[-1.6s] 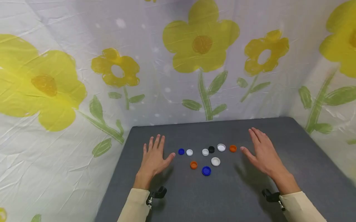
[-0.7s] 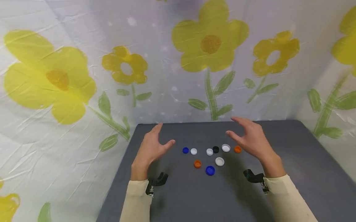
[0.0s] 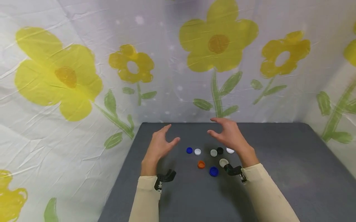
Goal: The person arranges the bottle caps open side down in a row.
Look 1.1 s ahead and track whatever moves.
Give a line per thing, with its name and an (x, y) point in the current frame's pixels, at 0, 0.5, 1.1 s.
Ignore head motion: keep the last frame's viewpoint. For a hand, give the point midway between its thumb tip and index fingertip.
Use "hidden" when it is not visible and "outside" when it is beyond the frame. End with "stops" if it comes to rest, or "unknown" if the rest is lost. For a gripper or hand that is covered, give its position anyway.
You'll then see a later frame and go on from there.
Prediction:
left hand: (172, 131) (176, 136) (180, 143)
right hand: (206, 126) (196, 133) (190, 143)

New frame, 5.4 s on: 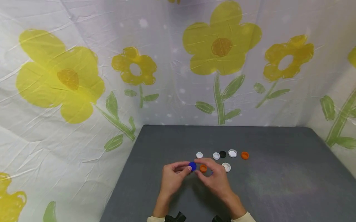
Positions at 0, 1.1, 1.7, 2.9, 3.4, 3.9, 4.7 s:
small blue bottle cap: (192, 166) (188, 182) (187, 190) stops
left hand: (187, 165) (185, 182) (183, 188) (184, 176) (189, 162) (194, 161) (199, 166)
right hand: (192, 166) (187, 182) (185, 189) (191, 181) (201, 165) (204, 161) (202, 166)

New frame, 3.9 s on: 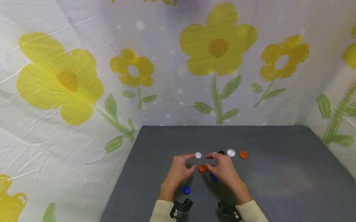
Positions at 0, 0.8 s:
left hand: (193, 160) (197, 166)

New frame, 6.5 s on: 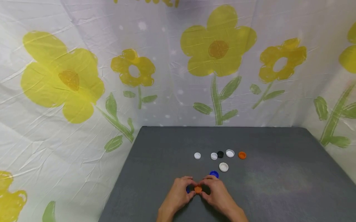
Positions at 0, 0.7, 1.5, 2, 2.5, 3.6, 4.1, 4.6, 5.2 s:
large blue bottle cap: (214, 175) (214, 175) (214, 175) (214, 175) (215, 176) (214, 169) (212, 169) (211, 170) (210, 168)
left hand: (193, 188) (190, 181) (202, 168) (208, 173) (210, 174) (208, 168) (207, 168) (206, 169) (203, 167)
right hand: (195, 188) (201, 181) (214, 170) (215, 174) (215, 176) (212, 169) (211, 169) stops

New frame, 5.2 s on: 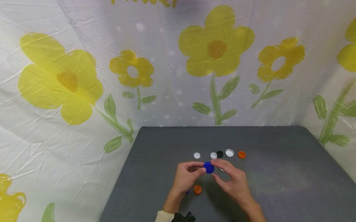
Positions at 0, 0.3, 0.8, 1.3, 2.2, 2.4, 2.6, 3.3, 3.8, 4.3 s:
large blue bottle cap: (209, 168) (210, 168) (215, 171) (214, 183) (213, 191) stops
left hand: (202, 167) (204, 167) (210, 170) (210, 182) (208, 188) (208, 190) (208, 191) (208, 175) (212, 161) (216, 163)
right hand: (208, 169) (209, 170) (214, 172) (212, 184) (210, 191) (210, 192) (210, 194) (217, 177) (221, 164) (223, 164)

